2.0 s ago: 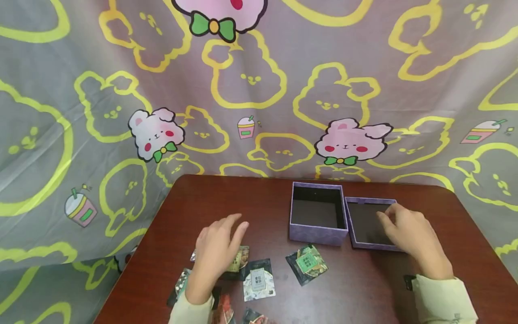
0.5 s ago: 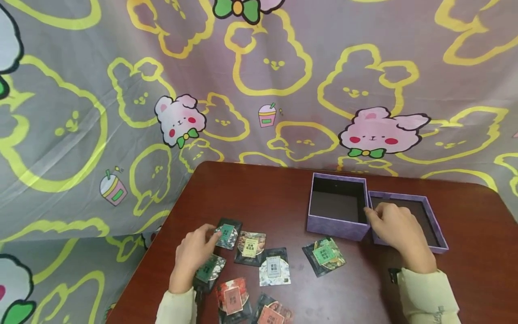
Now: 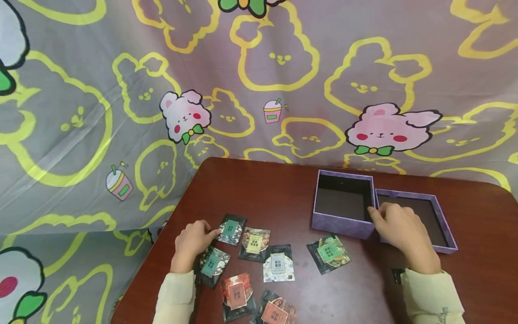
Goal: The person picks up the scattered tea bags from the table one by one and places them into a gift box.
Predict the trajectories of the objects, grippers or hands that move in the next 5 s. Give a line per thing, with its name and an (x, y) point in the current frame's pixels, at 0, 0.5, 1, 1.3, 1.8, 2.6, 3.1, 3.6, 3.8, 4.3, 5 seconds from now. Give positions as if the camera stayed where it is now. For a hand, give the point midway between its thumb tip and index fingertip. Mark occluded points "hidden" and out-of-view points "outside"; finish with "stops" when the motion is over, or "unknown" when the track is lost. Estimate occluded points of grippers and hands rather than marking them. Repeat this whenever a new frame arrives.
teal-label tea bag: (231, 229) (232, 229) (230, 225) (236, 212) (263, 203) (277, 200) (290, 195) (304, 193) (310, 192) (324, 189) (334, 190)
left hand: (214, 233) (223, 240) (217, 225) (221, 213) (247, 202) (260, 197) (274, 192) (287, 189) (293, 190) (306, 187) (317, 188)

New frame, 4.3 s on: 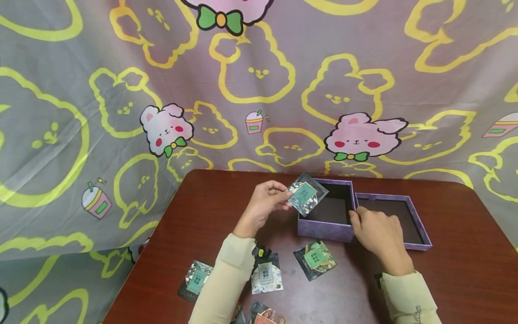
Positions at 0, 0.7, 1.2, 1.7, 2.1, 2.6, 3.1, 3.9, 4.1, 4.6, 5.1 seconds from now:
teal-label tea bag: (306, 194) (315, 195) (306, 210) stops
left hand: (289, 193) (299, 194) (297, 197) (295, 202) (292, 210) (294, 224) (297, 244) (302, 260) stops

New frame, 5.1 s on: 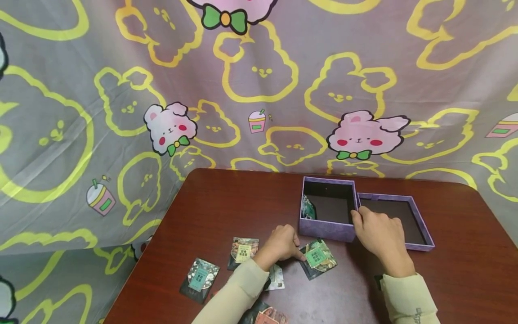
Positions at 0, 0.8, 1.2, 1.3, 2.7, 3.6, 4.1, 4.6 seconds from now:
green-label tea bag: (316, 258) (315, 262) (317, 261) (318, 263) (313, 220) (316, 202) (319, 200) (331, 208)
left hand: (302, 256) (299, 253) (300, 255) (300, 255) (297, 209) (304, 190) (309, 187) (305, 182)

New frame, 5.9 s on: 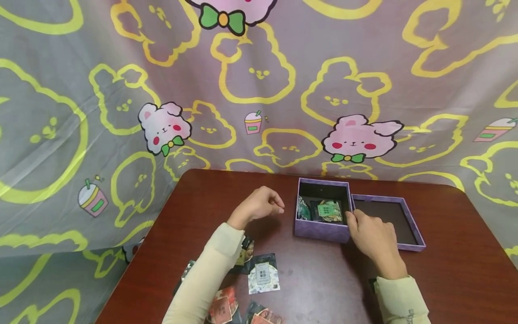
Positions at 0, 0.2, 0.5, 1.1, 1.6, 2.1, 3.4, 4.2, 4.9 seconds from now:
yellow-label tea bag: (244, 256) (244, 256) (244, 256) (244, 256) (244, 256) (244, 256) (238, 255) (239, 253) (253, 247)
left hand: (283, 211) (279, 216) (276, 221) (268, 228) (259, 234) (255, 239) (250, 244) (248, 237) (259, 230)

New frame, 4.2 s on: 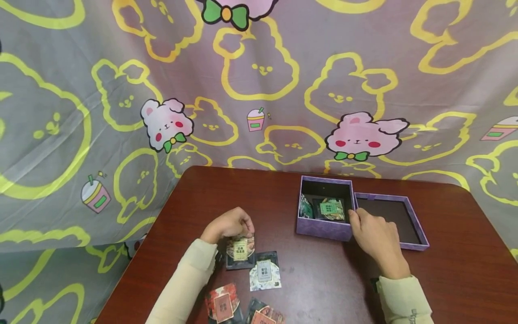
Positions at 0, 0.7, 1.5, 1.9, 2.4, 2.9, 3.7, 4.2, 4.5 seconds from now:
yellow-label tea bag: (240, 251) (255, 246) (276, 236) (283, 231) (293, 218) (299, 210) (312, 202) (317, 201) (323, 201)
left hand: (250, 235) (261, 228) (273, 218) (278, 212) (285, 202) (289, 197) (302, 189) (307, 188) (312, 188)

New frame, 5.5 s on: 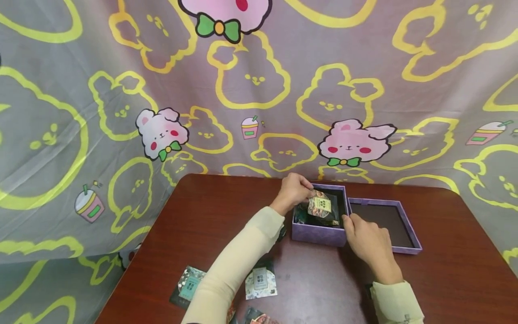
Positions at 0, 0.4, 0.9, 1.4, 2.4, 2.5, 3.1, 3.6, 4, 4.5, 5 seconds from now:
teal-label tea bag: (300, 216) (300, 216) (300, 216) hidden hidden hidden hidden (303, 218) (302, 215) (304, 209) (310, 210)
yellow-label tea bag: (322, 206) (322, 208) (324, 210) (320, 216) (323, 220) stops
left hand: (314, 193) (315, 197) (315, 197) (314, 200) (317, 205) (318, 207) (316, 207) (312, 196) (308, 193) (308, 192) (313, 189)

